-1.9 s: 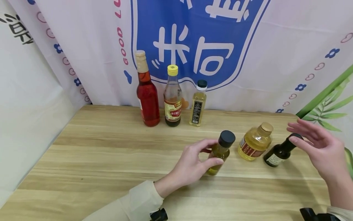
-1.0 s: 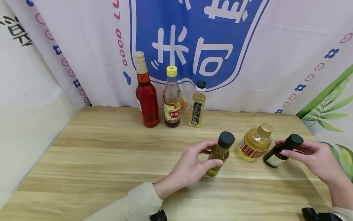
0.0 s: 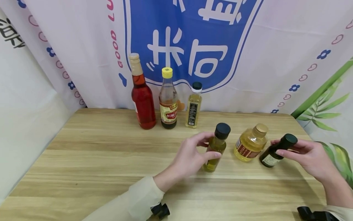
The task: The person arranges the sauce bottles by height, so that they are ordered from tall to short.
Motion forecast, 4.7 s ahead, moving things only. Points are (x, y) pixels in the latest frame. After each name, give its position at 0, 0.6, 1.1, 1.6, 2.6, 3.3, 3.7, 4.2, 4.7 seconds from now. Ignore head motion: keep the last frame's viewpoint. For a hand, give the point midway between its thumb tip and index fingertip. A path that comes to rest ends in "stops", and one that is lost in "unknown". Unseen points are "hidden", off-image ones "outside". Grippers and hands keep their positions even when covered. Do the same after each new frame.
black-capped olive oil bottle with red label: (216, 148) (219, 122) (218, 113) stops
left hand: (215, 144) (217, 118) (216, 108) (215, 106) (215, 106) (215, 106) (214, 106) (229, 123) (250, 135)

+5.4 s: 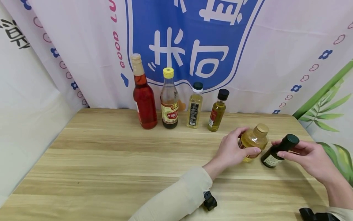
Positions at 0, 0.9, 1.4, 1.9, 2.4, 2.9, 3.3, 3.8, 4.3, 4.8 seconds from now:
squat yellow oil bottle with gold cap: (253, 143) (253, 143) (250, 137) (244, 124) (241, 117) stops
left hand: (250, 137) (249, 140) (247, 134) (239, 121) (237, 114) stops

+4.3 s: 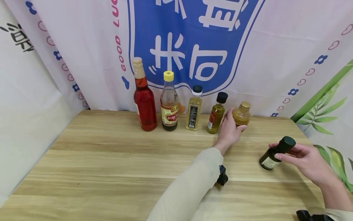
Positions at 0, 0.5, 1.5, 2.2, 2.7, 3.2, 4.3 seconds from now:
small dark green bottle: (276, 154) (276, 154) (276, 152) (273, 138) (264, 126) (260, 124) (260, 125)
right hand: (269, 149) (269, 149) (271, 145) (266, 131) (257, 119) stops

